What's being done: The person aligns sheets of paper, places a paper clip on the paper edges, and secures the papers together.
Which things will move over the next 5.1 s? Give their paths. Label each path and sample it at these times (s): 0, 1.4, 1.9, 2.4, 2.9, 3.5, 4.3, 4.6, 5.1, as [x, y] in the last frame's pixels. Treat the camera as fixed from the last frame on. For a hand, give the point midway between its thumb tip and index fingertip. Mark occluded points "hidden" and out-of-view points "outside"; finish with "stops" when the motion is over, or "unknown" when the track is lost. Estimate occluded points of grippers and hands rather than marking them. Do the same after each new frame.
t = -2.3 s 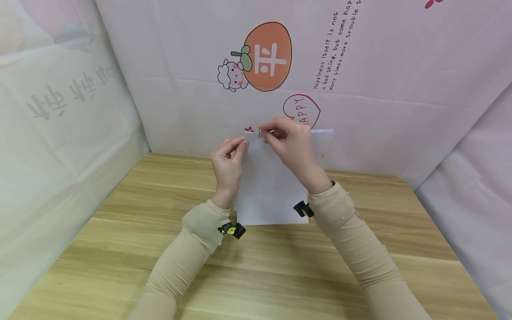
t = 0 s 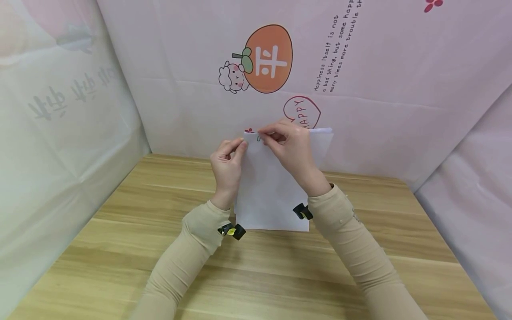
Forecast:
small dark paper clip: [259, 137] [259, 137] [259, 137] [256, 137] [251, 133] stops
left hand: [251, 140] [250, 139] [251, 140] [248, 139] [243, 138] stops
right hand: [265, 134] [264, 134] [265, 134] [270, 132] [281, 135] [298, 135] [316, 133] [324, 132] [317, 149]

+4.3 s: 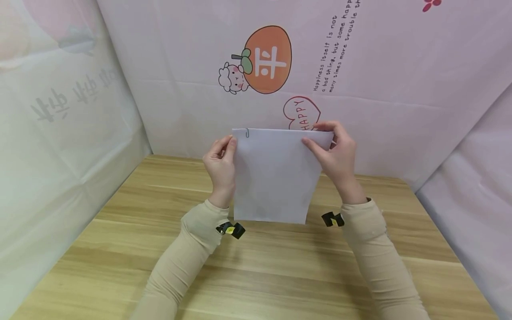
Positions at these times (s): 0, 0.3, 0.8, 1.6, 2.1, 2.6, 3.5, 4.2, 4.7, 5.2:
stack of white paper sheets: [275, 178] [276, 177] [275, 177] [274, 177] [274, 177] [275, 176] [276, 177] [279, 180] [280, 186] [282, 191]
small dark paper clip: [247, 133] [247, 133] [247, 133] [247, 132] [246, 131] [246, 131] [248, 128] [252, 127] [255, 131] [258, 136]
left hand: [240, 137] [241, 138] [240, 137] [240, 137] [240, 137] [240, 137] [243, 136] [247, 136] [251, 139] [254, 144]
right hand: [315, 132] [323, 132] [316, 149] [312, 166] [310, 175] [309, 174] [311, 172] [313, 174] [313, 177] [314, 180]

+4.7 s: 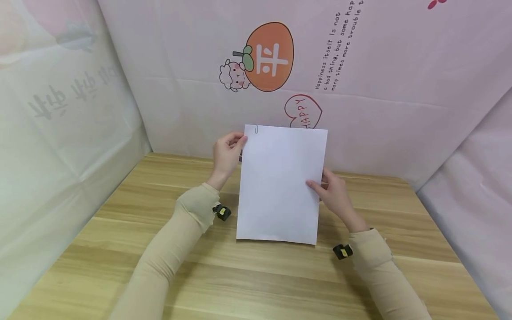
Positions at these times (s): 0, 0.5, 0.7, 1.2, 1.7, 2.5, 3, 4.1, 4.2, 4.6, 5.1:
stack of white paper sheets: [282, 185] [283, 190] [284, 190] [282, 194] [282, 197] [282, 202] [282, 202] [282, 207] stops
small dark paper clip: [256, 130] [260, 135] [261, 136] [263, 140] [264, 145] [265, 153] [267, 155] [266, 163] [265, 163] [264, 164] [263, 167]
left hand: [252, 137] [255, 142] [256, 143] [259, 146] [261, 151] [261, 161] [264, 166] [265, 172] [265, 172] [265, 174] [263, 177]
right hand: [314, 176] [315, 179] [316, 179] [315, 181] [313, 184] [312, 189] [312, 190] [309, 192] [309, 193] [309, 195] [311, 198]

